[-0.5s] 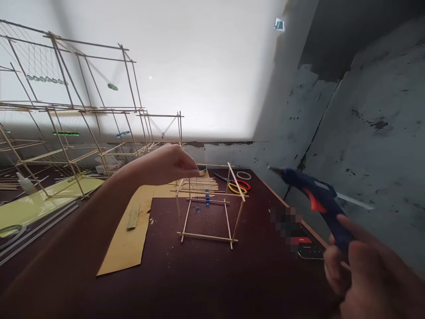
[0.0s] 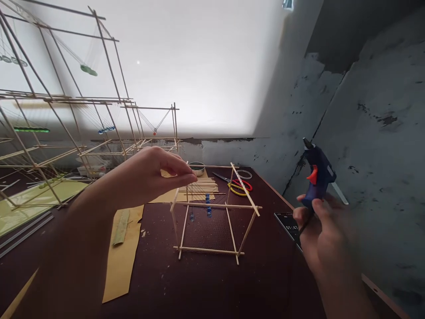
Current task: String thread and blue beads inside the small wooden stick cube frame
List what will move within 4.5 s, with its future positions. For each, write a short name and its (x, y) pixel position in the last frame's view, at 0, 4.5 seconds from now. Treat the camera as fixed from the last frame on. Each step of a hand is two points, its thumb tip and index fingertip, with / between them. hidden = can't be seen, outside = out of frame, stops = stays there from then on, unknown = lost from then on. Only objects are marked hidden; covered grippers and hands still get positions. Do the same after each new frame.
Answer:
blue hot glue gun: (319, 174) (286, 192)
right hand: (313, 198)/(316, 192) (279, 199)/(276, 203)

